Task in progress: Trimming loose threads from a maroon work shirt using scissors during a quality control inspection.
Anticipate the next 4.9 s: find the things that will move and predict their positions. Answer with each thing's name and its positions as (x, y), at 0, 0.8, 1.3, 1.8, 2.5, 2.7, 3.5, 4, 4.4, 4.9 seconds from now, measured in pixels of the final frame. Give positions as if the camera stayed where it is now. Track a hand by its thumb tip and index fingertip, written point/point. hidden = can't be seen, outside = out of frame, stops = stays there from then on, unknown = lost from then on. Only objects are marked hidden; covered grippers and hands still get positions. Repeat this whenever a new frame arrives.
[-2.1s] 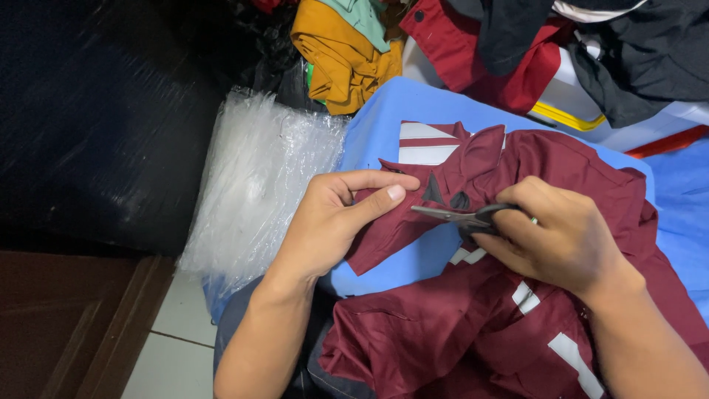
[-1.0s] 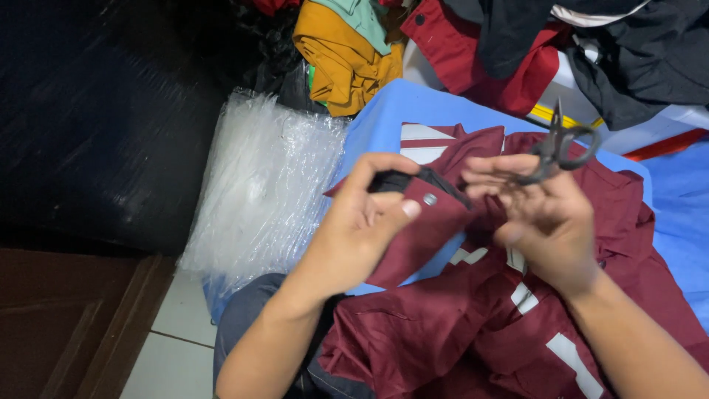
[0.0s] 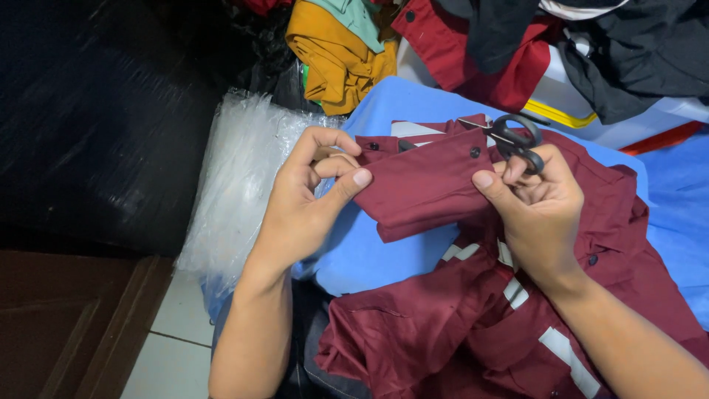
black-handled scissors: (505, 137) (500, 143) (513, 139) (501, 143) (516, 155) (517, 157) (528, 146) (541, 138) (508, 139) (581, 118)
left hand: (368, 170)/(355, 154) (435, 222)/(396, 156) (308, 170)/(327, 155) (366, 212)/(352, 152) (390, 233)/(435, 170) (414, 257)/(452, 180) (350, 168)/(360, 151) (344, 167)/(314, 210) (357, 155)/(378, 170) (371, 218)/(381, 222)
right hand: (481, 177)/(515, 179) (477, 187)/(504, 189) (485, 184)/(517, 187) (491, 187)/(499, 192) (521, 171)/(518, 163) (464, 218)/(510, 207) (487, 182)/(531, 208) (496, 167)/(531, 189) (498, 168)/(508, 184) (531, 146)/(560, 161)

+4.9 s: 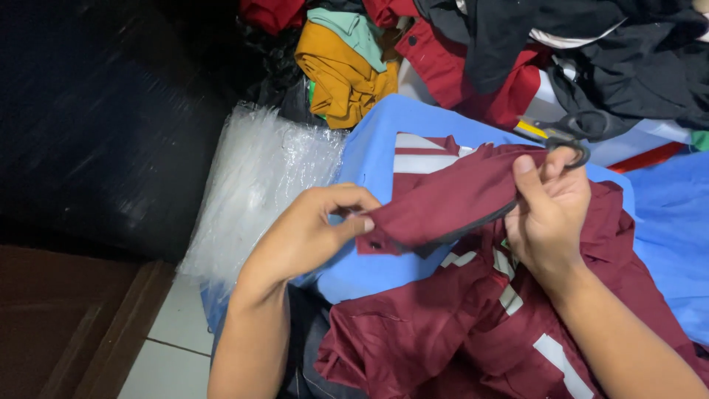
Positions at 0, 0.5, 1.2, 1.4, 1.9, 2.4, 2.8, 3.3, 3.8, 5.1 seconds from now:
black-handled scissors: (567, 135) (580, 133) (566, 140) (564, 139) (565, 140) (503, 164) (486, 162) (471, 180) (471, 190) (490, 176)
left hand: (373, 223)/(384, 227) (382, 193)/(384, 177) (382, 181)/(395, 177) (379, 178)/(406, 166) (379, 178)/(403, 156) (404, 198)/(402, 207) (414, 203)/(415, 215) (440, 229)/(430, 218) (428, 215)/(435, 213) (427, 207)/(439, 204)
right hand: (522, 160)/(549, 174) (533, 150)/(557, 165) (524, 152)/(546, 166) (524, 151)/(544, 164) (527, 150)/(543, 165) (488, 192)/(516, 197) (455, 236)/(487, 190) (448, 235)/(464, 221) (451, 238)/(473, 225) (455, 228)/(486, 209)

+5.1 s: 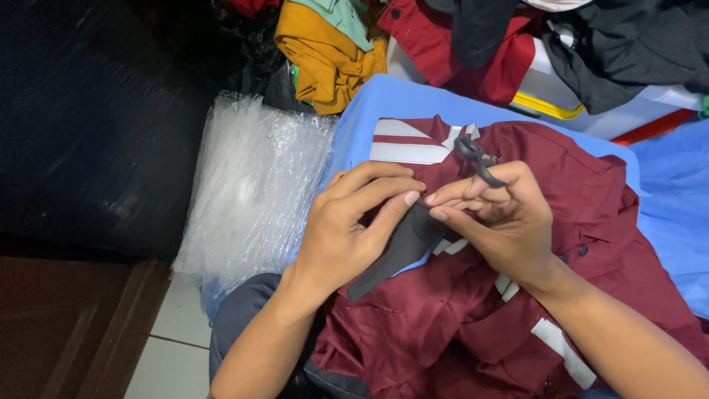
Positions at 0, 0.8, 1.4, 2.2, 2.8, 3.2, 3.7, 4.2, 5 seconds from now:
black-handled scissors: (477, 157) (476, 151) (474, 149) (459, 227) (449, 222) (485, 191) (470, 132) (466, 129) (525, 105)
maroon work shirt: (477, 266) (477, 266) (474, 267) (463, 271) (465, 280) (474, 266) (475, 268) (472, 267) (482, 264)
left hand: (409, 195)/(423, 191) (398, 188)/(403, 197) (396, 183)/(401, 189) (398, 178)/(400, 186) (398, 180)/(399, 190) (382, 172)/(385, 183) (350, 182)/(342, 205) (373, 180)/(367, 195) (396, 243)/(395, 221)
right hand: (443, 215)/(474, 193) (451, 197)/(462, 184) (468, 169)/(479, 161) (465, 242)/(522, 269) (453, 239)/(499, 261) (483, 215)/(532, 235) (486, 167)/(466, 158) (427, 183)/(461, 170) (488, 130)/(513, 138)

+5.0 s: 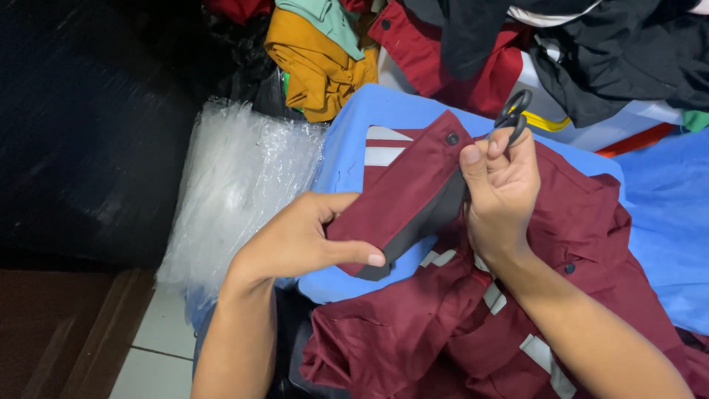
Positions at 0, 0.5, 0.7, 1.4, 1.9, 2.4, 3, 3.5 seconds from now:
black-handled scissors: (511, 119) (466, 154) (469, 143) (509, 116) (476, 158) (457, 153) (489, 143) (504, 145)
left hand: (382, 256)/(381, 233) (403, 248)/(398, 219) (400, 240)/(398, 230) (370, 249)/(368, 231) (347, 173)/(372, 170) (399, 237)/(402, 178) (399, 244)/(394, 194) (395, 228)/(388, 190)
right hand: (475, 143)/(500, 150) (420, 204)/(462, 195) (427, 186)/(469, 185) (462, 152)/(490, 155) (413, 226)/(470, 194) (411, 195)/(459, 186) (435, 176)/(481, 176) (437, 174)/(484, 175)

